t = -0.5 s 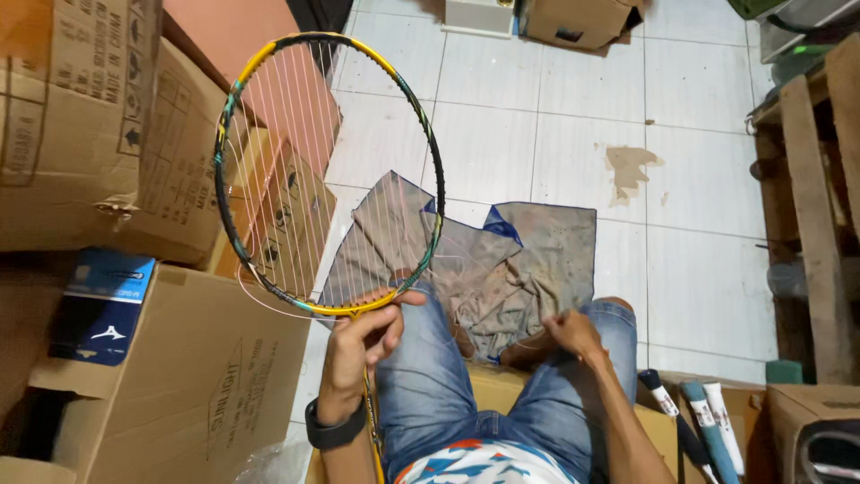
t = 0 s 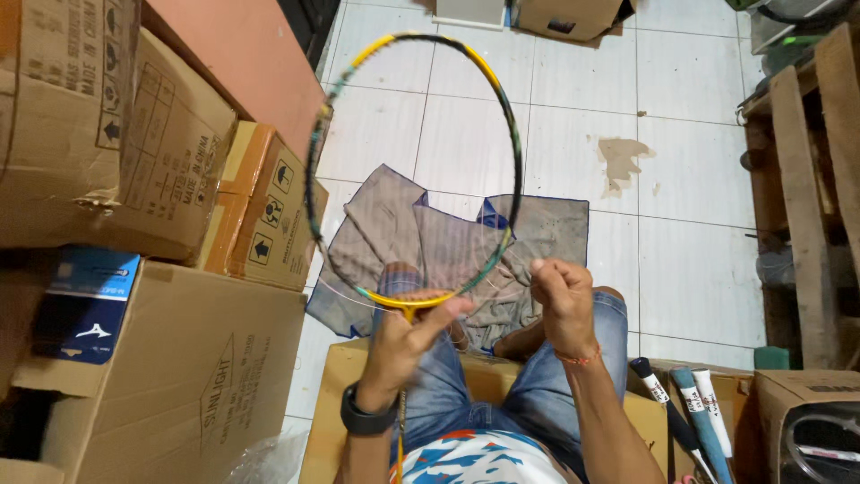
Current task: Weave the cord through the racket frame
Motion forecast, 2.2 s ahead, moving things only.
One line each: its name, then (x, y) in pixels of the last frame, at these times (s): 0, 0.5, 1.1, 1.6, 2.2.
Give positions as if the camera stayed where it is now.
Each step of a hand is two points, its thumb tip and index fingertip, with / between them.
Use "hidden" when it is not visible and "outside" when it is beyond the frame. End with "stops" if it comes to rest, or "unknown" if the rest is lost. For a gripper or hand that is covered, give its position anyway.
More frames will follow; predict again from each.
yellow and black badminton racket: (414, 175) (481, 187) (537, 217) (504, 240) (487, 234)
thin white racket string: (508, 269) (529, 265) (549, 267) (520, 279) (538, 299)
left hand: (461, 304)/(472, 302) (500, 299)/(508, 316) (424, 242)/(438, 244) (439, 311)/(459, 303) (496, 339)/(497, 349)
right hand: (536, 263)/(555, 297) (566, 300)/(538, 289) (581, 299)/(542, 313) (550, 312)/(519, 329) (570, 325)/(564, 311)

